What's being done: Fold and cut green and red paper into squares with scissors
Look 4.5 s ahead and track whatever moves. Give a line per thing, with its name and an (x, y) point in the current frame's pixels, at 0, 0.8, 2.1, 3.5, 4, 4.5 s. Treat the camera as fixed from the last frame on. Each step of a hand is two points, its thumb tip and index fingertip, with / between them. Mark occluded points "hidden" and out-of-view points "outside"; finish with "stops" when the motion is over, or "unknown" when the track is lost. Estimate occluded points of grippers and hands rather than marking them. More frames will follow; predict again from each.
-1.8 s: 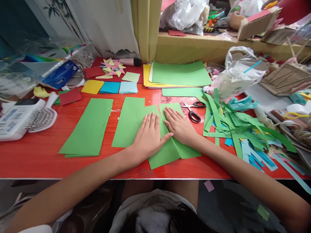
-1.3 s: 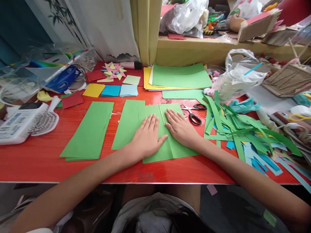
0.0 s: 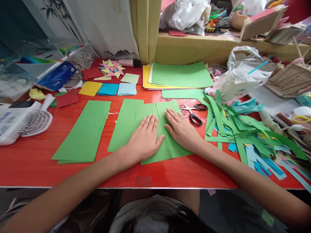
creased green paper half-sheet: (152, 134) (151, 134) (150, 130) (148, 125) (149, 121) (147, 121)
creased green paper half-sheet: (175, 129) (175, 128) (176, 127) (173, 122) (173, 119) (173, 119)

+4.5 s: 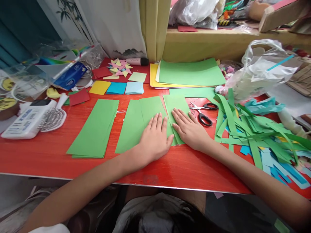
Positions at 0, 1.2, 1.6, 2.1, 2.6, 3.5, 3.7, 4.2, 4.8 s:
creased green paper half-sheet: (181, 118) (181, 112) (182, 111) (179, 110) (178, 110) (178, 108) stops
left hand: (173, 135)/(166, 118) (181, 145)/(172, 124) (177, 147)/(173, 128) (184, 157)/(174, 129) (190, 161)/(174, 129) (173, 140)/(174, 123) stops
right hand: (174, 125)/(172, 112) (175, 119)/(174, 108) (176, 117)/(175, 106) (176, 120)/(172, 110) (176, 120)/(174, 109) (175, 121)/(172, 110) stops

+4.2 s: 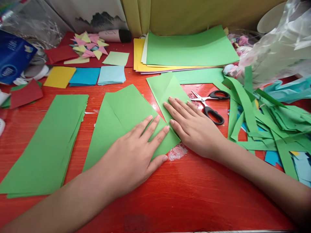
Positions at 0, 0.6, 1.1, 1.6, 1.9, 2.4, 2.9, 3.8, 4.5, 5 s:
creased green paper half-sheet: (139, 118) (139, 120) (138, 120) (140, 119) (139, 120) (135, 122) (134, 121) (141, 112) stops
creased green paper half-sheet: (173, 101) (173, 100) (173, 100) (174, 101) (172, 101) (172, 100) (174, 102) (175, 107) (175, 109) (174, 111)
left hand: (169, 156)/(168, 128) (168, 157)/(167, 128) (166, 156)/(164, 129) (166, 158)/(168, 131) (166, 159)/(171, 135) (167, 159)/(170, 137) (168, 157)/(166, 132) (159, 141)/(164, 138) (162, 140)/(164, 145) (159, 138)/(154, 112)

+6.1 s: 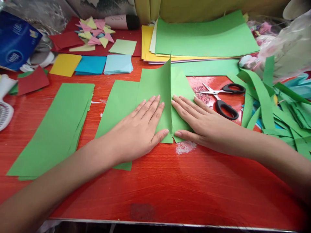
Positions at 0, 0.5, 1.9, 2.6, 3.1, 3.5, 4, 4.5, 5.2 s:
creased green paper half-sheet: (155, 104) (148, 110) (136, 113) (139, 120) (142, 120) (141, 145) (133, 141) (140, 143) outside
creased green paper half-sheet: (185, 102) (183, 103) (184, 104) (187, 110) (189, 96) (173, 110) (142, 117) (147, 116) outside
left hand: (167, 131)/(167, 103) (166, 126)/(167, 105) (163, 136)/(163, 111) (131, 99)/(121, 82) (130, 96)/(124, 79) (138, 79)/(140, 60) (121, 88)/(122, 76) (121, 91)/(120, 86) unknown
right hand: (175, 136)/(169, 101) (177, 133)/(174, 103) (178, 126)/(170, 105) (179, 123)/(184, 94) (201, 102)/(193, 90) (208, 121)/(176, 115) (180, 136)/(167, 150) (175, 159)/(177, 175) (187, 122)/(172, 126)

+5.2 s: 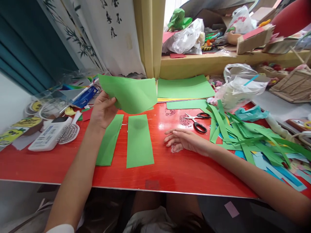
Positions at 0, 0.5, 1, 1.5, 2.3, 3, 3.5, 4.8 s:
creased green paper half-sheet: (130, 97) (149, 149) (173, 132) (176, 128) (181, 120) hidden hidden hidden
creased green paper half-sheet: (130, 94) (149, 144) (173, 128) (177, 124) (180, 119) (150, 118) (153, 112) hidden
long green paper rectangle: (139, 140) (139, 140) (141, 141) (124, 134) (149, 146) (149, 128) (152, 125) hidden
left hand: (117, 98)/(116, 89) (129, 106)/(126, 113) (138, 124)/(137, 117) (115, 102)/(112, 107) (139, 122)/(142, 117) (132, 107)/(132, 100) (131, 105)/(130, 102) unknown
right hand: (172, 131)/(166, 134) (176, 123)/(161, 131) (177, 127)/(173, 122) (181, 124)/(178, 119) (186, 122)/(177, 113) (170, 116)/(176, 101) (175, 114)/(171, 113) (159, 133)/(157, 131)

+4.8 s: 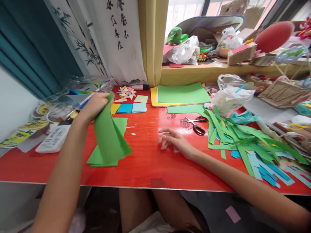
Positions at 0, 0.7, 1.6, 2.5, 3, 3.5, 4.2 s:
stack of green paper rectangles: (110, 146) (109, 144) hidden (162, 118) (164, 127) (165, 118) (161, 120)
right hand: (164, 134)/(161, 132) (162, 137)/(160, 136) (173, 124)/(173, 111) (178, 120)/(176, 114) (181, 119)/(179, 117) (181, 118)/(179, 113) (179, 122)/(175, 114)

